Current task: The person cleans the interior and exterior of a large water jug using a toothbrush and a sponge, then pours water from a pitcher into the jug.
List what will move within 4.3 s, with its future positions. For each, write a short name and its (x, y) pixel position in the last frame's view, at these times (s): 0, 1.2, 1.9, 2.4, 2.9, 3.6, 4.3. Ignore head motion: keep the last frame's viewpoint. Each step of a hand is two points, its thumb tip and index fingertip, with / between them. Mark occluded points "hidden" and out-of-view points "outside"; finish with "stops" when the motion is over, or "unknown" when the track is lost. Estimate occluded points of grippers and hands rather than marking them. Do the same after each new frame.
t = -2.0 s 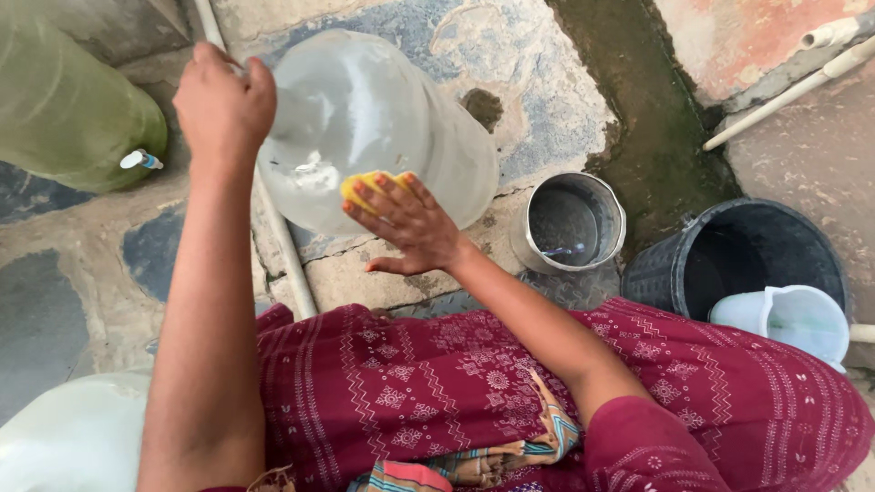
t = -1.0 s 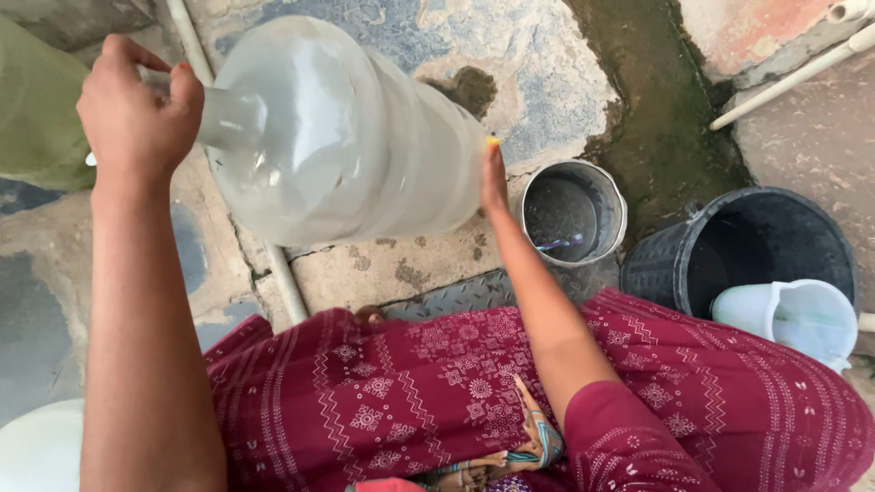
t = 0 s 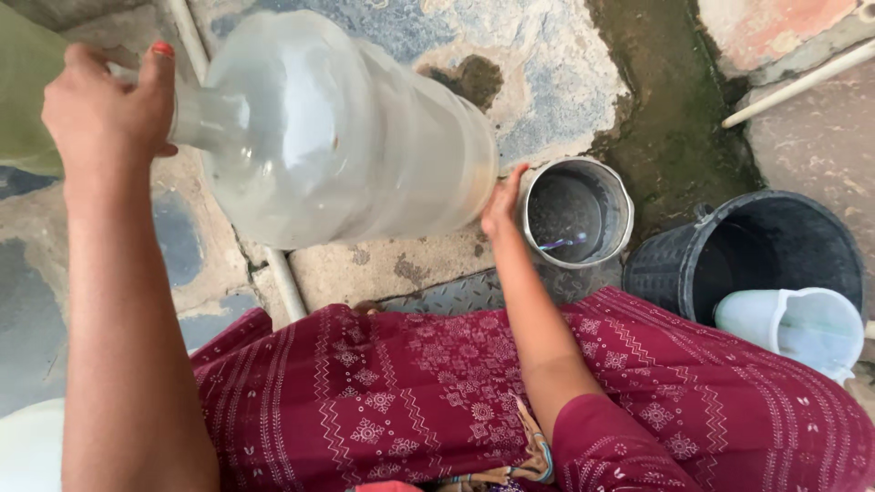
large clear water jug: (342, 134) (327, 119) (342, 107) (338, 127) (383, 104) (410, 84) (450, 103)
yellow sponge: (479, 141) (412, 104) (390, 114) (367, 36) (419, 134) (583, 199) (583, 199)
white plastic pitcher: (793, 329) (793, 329) (793, 329) (793, 329) (793, 329) (853, 333) (851, 347)
left hand: (156, 56)/(120, 70) (162, 59)/(124, 60) (209, 55)/(155, 34) (288, 70)/(214, 39) (308, 51)/(239, 5) (364, 27)/outside (428, 31)/outside
right hand: (525, 167)/(478, 163) (393, 185)/(413, 126) (351, 228)/(368, 145) (277, 171)/(314, 50) (448, 187)/(409, 166) (749, 276)/(841, 273) (847, 321)/(858, 317)

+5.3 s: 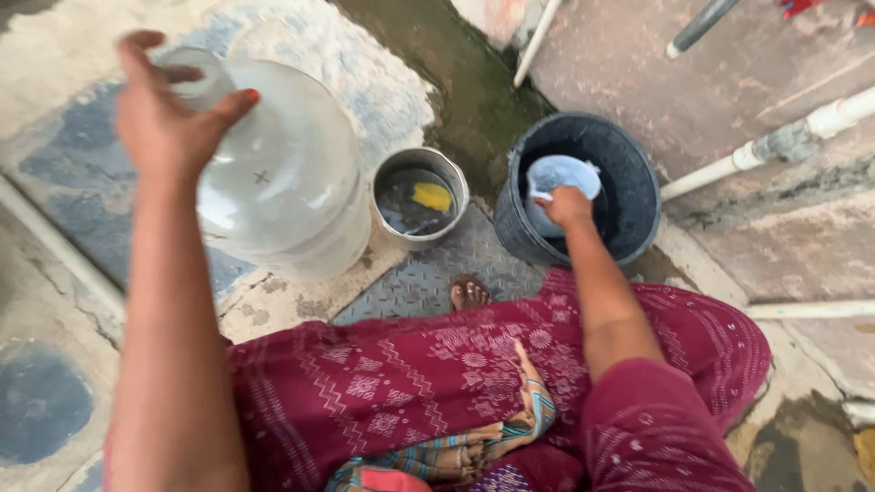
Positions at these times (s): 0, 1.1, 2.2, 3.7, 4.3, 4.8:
large clear water jug: (280, 167) (230, 198) (228, 200) (248, 207) (259, 203) (244, 201)
white plastic pitcher: (562, 189) outside outside (328, 115) (456, 317) (456, 317)
left hand: (251, 102)/(162, 48) (239, 133)/(188, 88) (237, 141)/(190, 87) (254, 171)/(177, 116) (172, 185)/(125, 172) (214, 297)/(237, 285)
right hand: (535, 202)/(553, 200) (249, 55)/(256, 54) (227, 11)/(213, 3) (414, 93)/(441, 91) (473, 139)/(498, 117) (137, 142)/(155, 78)

